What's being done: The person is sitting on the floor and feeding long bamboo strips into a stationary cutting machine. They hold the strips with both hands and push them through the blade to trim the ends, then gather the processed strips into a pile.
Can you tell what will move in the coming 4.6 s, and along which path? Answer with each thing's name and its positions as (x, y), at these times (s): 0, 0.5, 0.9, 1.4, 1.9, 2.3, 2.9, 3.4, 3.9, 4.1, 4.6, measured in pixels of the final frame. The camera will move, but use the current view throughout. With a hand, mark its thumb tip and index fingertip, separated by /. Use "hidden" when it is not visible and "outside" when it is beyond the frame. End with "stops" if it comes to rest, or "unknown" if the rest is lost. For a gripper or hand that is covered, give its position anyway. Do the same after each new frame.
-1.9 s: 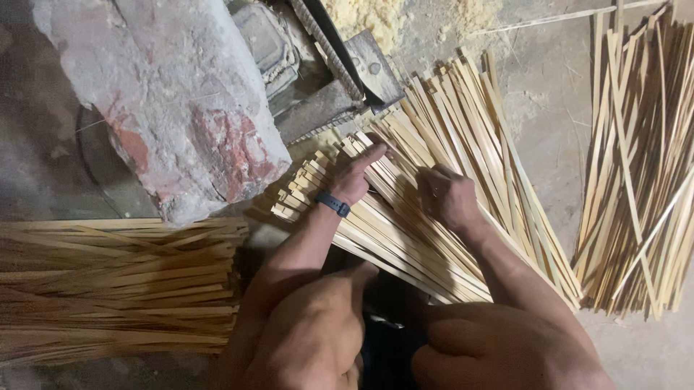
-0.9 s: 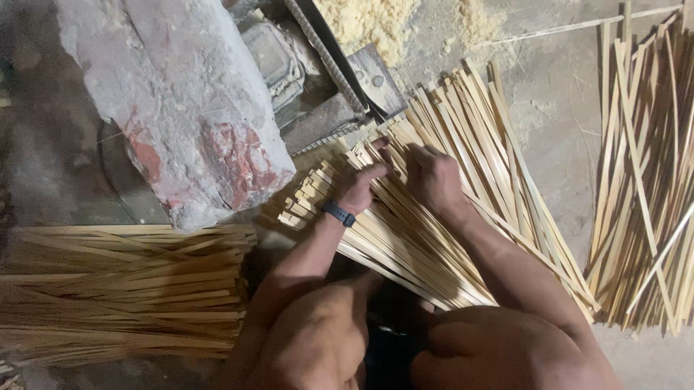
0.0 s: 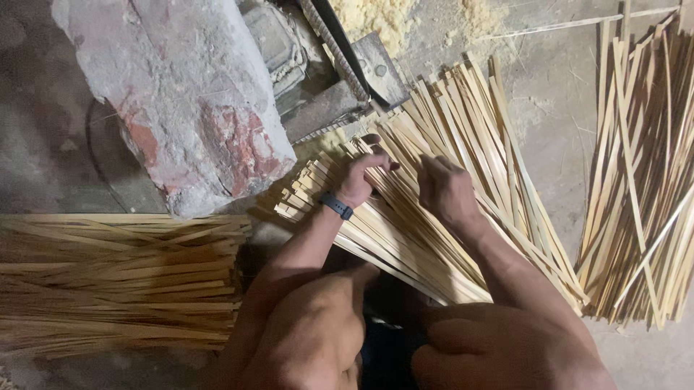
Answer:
left hand: (377, 165)/(384, 167) (379, 170)/(387, 161) (368, 177)/(389, 164) (379, 164)/(389, 162) (377, 164)/(385, 152) (376, 154)/(385, 145) (376, 157)/(382, 154) (392, 154)/(394, 153) (374, 152)/(384, 147) (371, 153)/(384, 148) (383, 150)/(394, 147)
right hand: (423, 166)/(418, 166) (417, 154)/(417, 151) (415, 186)/(412, 180) (437, 171)/(432, 166) (413, 150)/(409, 156) (406, 150)/(406, 151) (403, 142)/(399, 136) (431, 183)/(430, 170) (403, 142)/(401, 131) (394, 138)/(393, 122) (424, 160)/(417, 152)

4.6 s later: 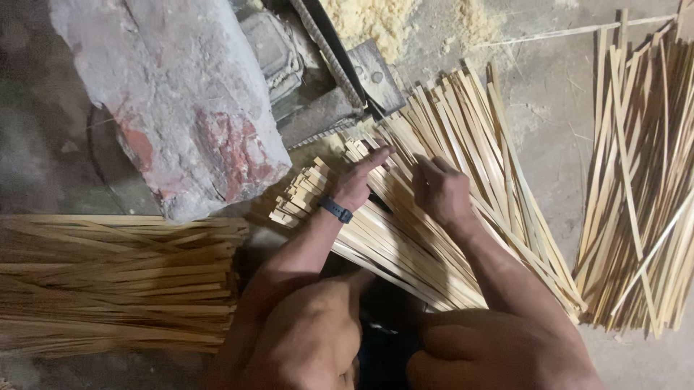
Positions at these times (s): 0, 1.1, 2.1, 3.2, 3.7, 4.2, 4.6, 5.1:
left hand: (379, 154)/(390, 151) (375, 162)/(386, 157) (375, 164)/(377, 160) (376, 167)/(385, 149) (373, 174)/(380, 166) (385, 168)/(386, 171) (386, 166)/(389, 166) (369, 175)/(385, 164)
right hand: (419, 165)/(412, 158) (404, 151)/(400, 158) (402, 140)/(402, 148) (414, 162)/(407, 154) (391, 142)/(396, 155) (414, 197)/(414, 181) (417, 195)/(411, 186) (418, 189)/(413, 182)

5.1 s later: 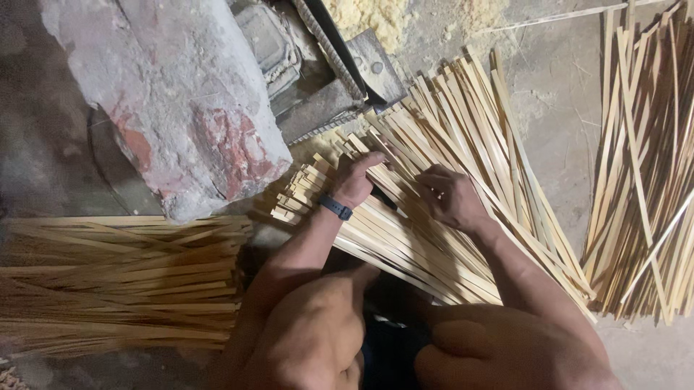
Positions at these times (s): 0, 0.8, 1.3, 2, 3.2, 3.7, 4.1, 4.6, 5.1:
left hand: (370, 169)/(385, 158) (372, 150)/(385, 151) (380, 169)/(384, 161) (384, 156)/(392, 162) (391, 159)/(384, 153) (371, 165)/(387, 144) (373, 154)/(383, 147) (371, 154)/(383, 150) (385, 162)/(391, 157)
right hand: (420, 181)/(414, 175) (411, 147)/(404, 145) (401, 150)/(406, 161) (426, 178)/(422, 168) (445, 182)/(455, 165) (414, 156)/(410, 144) (396, 143)/(396, 128) (406, 142)/(402, 141) (418, 176)/(415, 164)

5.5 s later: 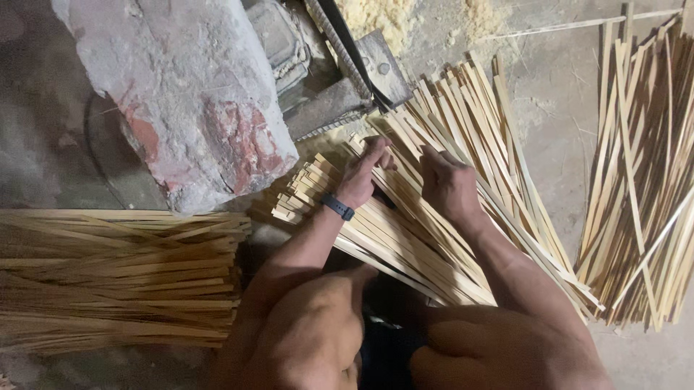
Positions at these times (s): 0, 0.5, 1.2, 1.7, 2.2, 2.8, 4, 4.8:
small bunch of pale bamboo strips: (421, 217) (423, 217) (422, 216) (423, 217) (406, 205) hidden hidden hidden
thick bundle of pale bamboo strips: (377, 238) (377, 238) (377, 238) (377, 238) (377, 238) (364, 233) (414, 254) (404, 271)
reddish-brown bamboo strip: hidden hidden hidden (496, 259) (496, 259) (496, 259) (682, 272) hidden
left hand: (379, 145)/(391, 145) (380, 170)/(381, 176) (387, 156)/(394, 142) (385, 164)/(394, 163) (396, 164)/(400, 149) (320, 221)/(305, 185) (357, 181)/(353, 174) (354, 204)/(355, 184)
right hand: (427, 157)/(420, 153) (411, 140)/(404, 137) (425, 164)/(422, 159) (400, 146)/(401, 131) (385, 245)/(415, 171) (373, 278)/(387, 197) (560, 278)/(560, 271) (491, 274)/(480, 238)

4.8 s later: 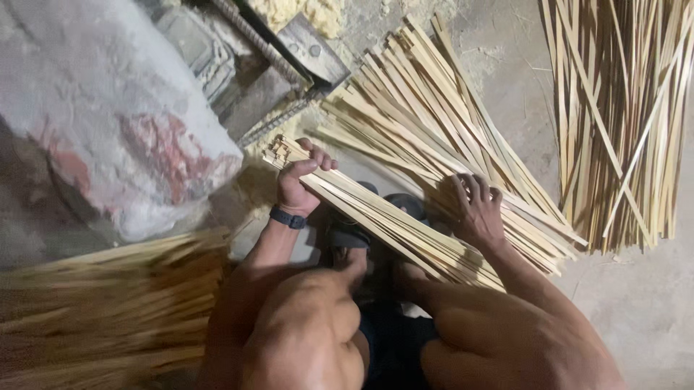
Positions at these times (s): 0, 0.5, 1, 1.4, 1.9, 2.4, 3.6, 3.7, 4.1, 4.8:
thick bundle of pale bamboo strips: (385, 220) (396, 181) (406, 182) (402, 195) (378, 181) (387, 183) (386, 181) (383, 180) (385, 187) (381, 182)
left hand: (312, 163)/(309, 145) (319, 107)/(323, 94) (347, 112)/(356, 97) (344, 116)/(353, 110) (322, 113)/(333, 108) (326, 108)/(339, 104) (323, 111)/(333, 107) (324, 112)/(334, 107) (327, 121)/(334, 116) (327, 115)/(337, 111)
right hand: (477, 206)/(456, 172) (470, 161)/(483, 131) (386, 126)/(387, 125) (387, 128)/(386, 119) (327, 83)/(328, 75) (368, 117)/(365, 109) (370, 109)/(366, 105) (357, 103)/(355, 98) (340, 93)/(339, 91) (361, 104)/(359, 101)

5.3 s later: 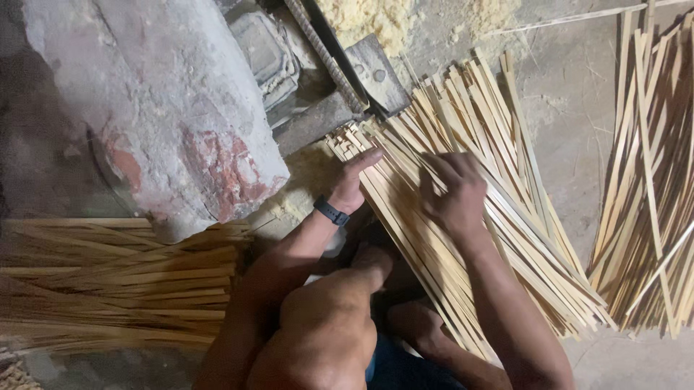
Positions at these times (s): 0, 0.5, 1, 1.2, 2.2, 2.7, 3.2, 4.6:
thick bundle of pale bamboo strips: (412, 233) (411, 232) (414, 232) (413, 230) (411, 233) (404, 235) (419, 250) (406, 231)
left hand: (375, 155)/(383, 149) (372, 156)/(382, 150) (380, 154)/(390, 145) (373, 162)/(383, 156) (373, 160)/(379, 154) (359, 160)/(372, 156) (387, 178)/(393, 175) (372, 159)/(383, 153)
right hand: (420, 166)/(419, 155) (388, 145)/(395, 141) (418, 187)/(418, 177) (402, 153)/(406, 146) (417, 165)/(417, 158) (397, 143)/(394, 143) (413, 195)/(415, 182) (387, 144)/(392, 146)

